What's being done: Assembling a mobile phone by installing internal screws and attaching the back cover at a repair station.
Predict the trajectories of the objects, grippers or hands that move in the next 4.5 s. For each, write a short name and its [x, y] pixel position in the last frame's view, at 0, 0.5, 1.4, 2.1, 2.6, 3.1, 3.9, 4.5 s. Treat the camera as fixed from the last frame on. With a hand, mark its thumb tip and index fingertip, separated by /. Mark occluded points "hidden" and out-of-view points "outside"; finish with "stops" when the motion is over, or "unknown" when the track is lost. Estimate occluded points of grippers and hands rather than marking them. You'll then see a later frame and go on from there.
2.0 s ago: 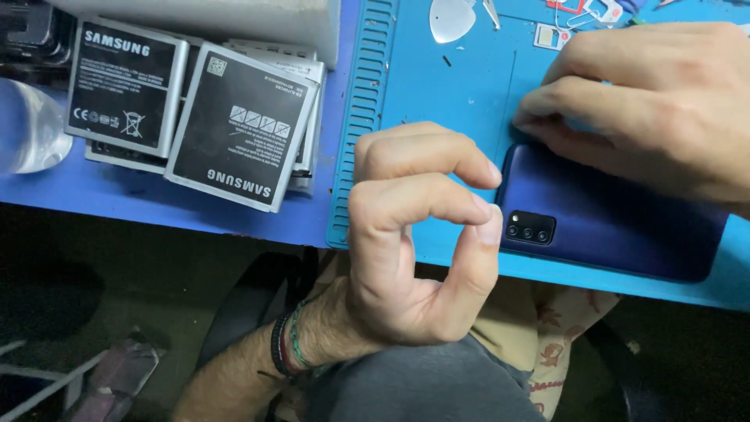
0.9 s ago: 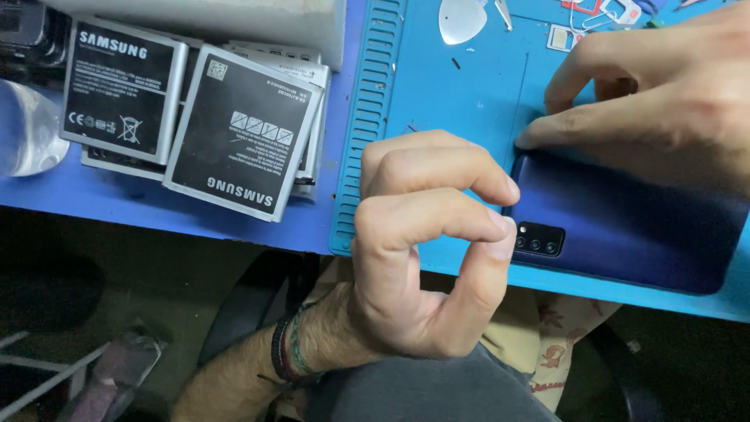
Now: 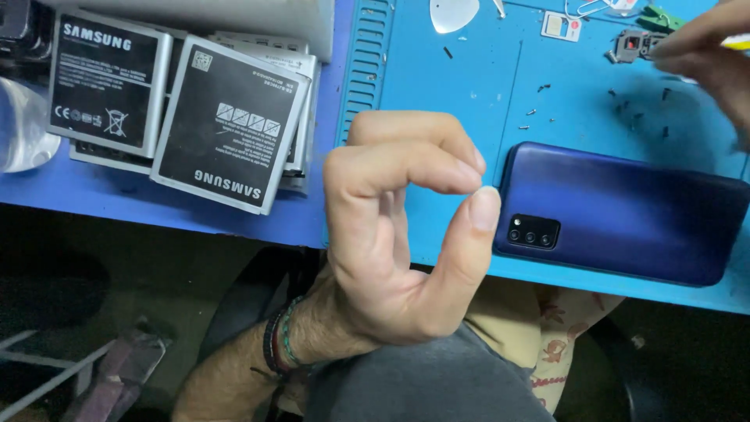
Samsung phone body: [619, 215] [619, 215] [619, 215] [619, 215] [619, 215] [619, 215] [634, 220] [624, 220]
blue phone back cover: [619, 215] [619, 215] [619, 215] [619, 215] [619, 215] [619, 215] [634, 220] [624, 220]
tiny screw: hidden hidden [632, 166] [647, 209] hidden hidden hidden hidden
left hand: [480, 194]/[448, 173] [502, 198]/[483, 179] [662, 184]/[644, 156] [651, 220]/[671, 195] [598, 168]/[597, 181] [553, 202]/[546, 211] [588, 198]/[577, 202] [571, 180]/[601, 190]
right hand: [674, 58]/[657, 46] [596, 104]/[564, 131] [632, 148]/[612, 158] [674, 212]/[626, 201] [656, 251]/[687, 107] [631, 275]/[665, 149] [624, 280]/[647, 152] [663, 290]/[687, 158]

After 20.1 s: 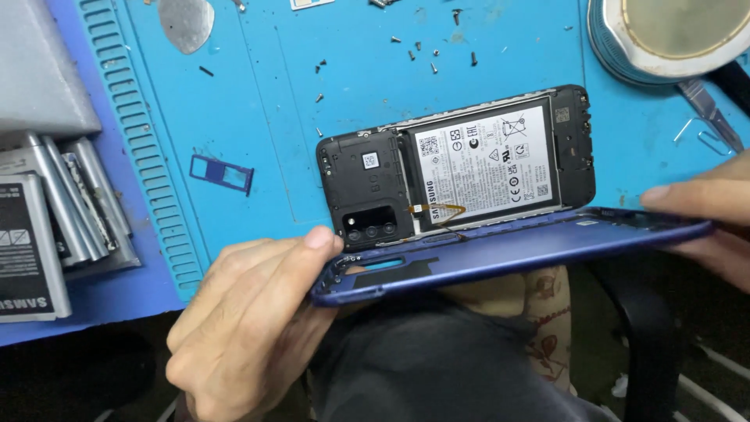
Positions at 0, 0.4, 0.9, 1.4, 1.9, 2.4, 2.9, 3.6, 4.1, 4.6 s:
Samsung phone body: [455, 168] [455, 168] [455, 168] [481, 175] [466, 177] [509, 222] [588, 251] [589, 239] [476, 385] [320, 416]
blue phone back cover: [504, 254] [486, 173] [461, 173] [477, 172] [464, 175] [503, 218] [579, 247] [601, 255] [480, 399] outside
left hand: [349, 264]/[318, 237] [384, 257]/[323, 187] [406, 254]/[363, 150] [553, 220]/[552, 108] [525, 217]/[498, 87] [643, 219]/[652, 200] [699, 264]/[701, 237] [476, 277]/[445, 264] unknown
right hand: [668, 243]/[645, 188] [630, 166]/[613, 64] [622, 155]/[618, 91] [593, 236]/[600, 201] [573, 250]/[595, 206] [598, 200]/[710, 129] [609, 225]/[647, 195] [674, 212]/outside [518, 317]/[576, 230] [421, 376]/[432, 319]

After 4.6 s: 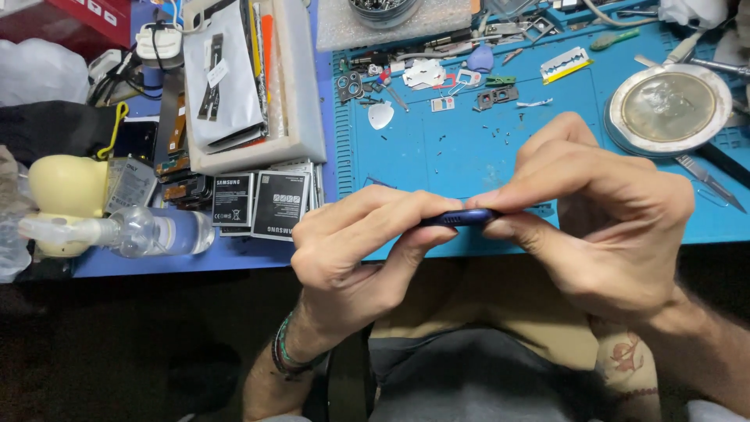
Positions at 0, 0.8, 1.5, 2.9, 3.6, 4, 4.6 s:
Samsung phone body: [451, 219] [451, 209] [506, 182] [529, 204] [530, 215] [539, 214] [563, 205]
blue phone back cover: [451, 219] [451, 211] [506, 182] [529, 207] [532, 218] [541, 217] [564, 205]
left hand: [449, 226]/[450, 205] [386, 215]/[390, 203] [521, 199]/[508, 134] [508, 210]/[505, 180] [505, 227]/[501, 208] [521, 213]/[516, 200] [518, 201]/[518, 179]
right hand: [484, 216]/[489, 198] [473, 212]/[480, 196] [546, 180]/[573, 157] [588, 204]/[604, 201] [553, 220]/[565, 207] [570, 222]/[583, 209] [612, 224]/[626, 211]

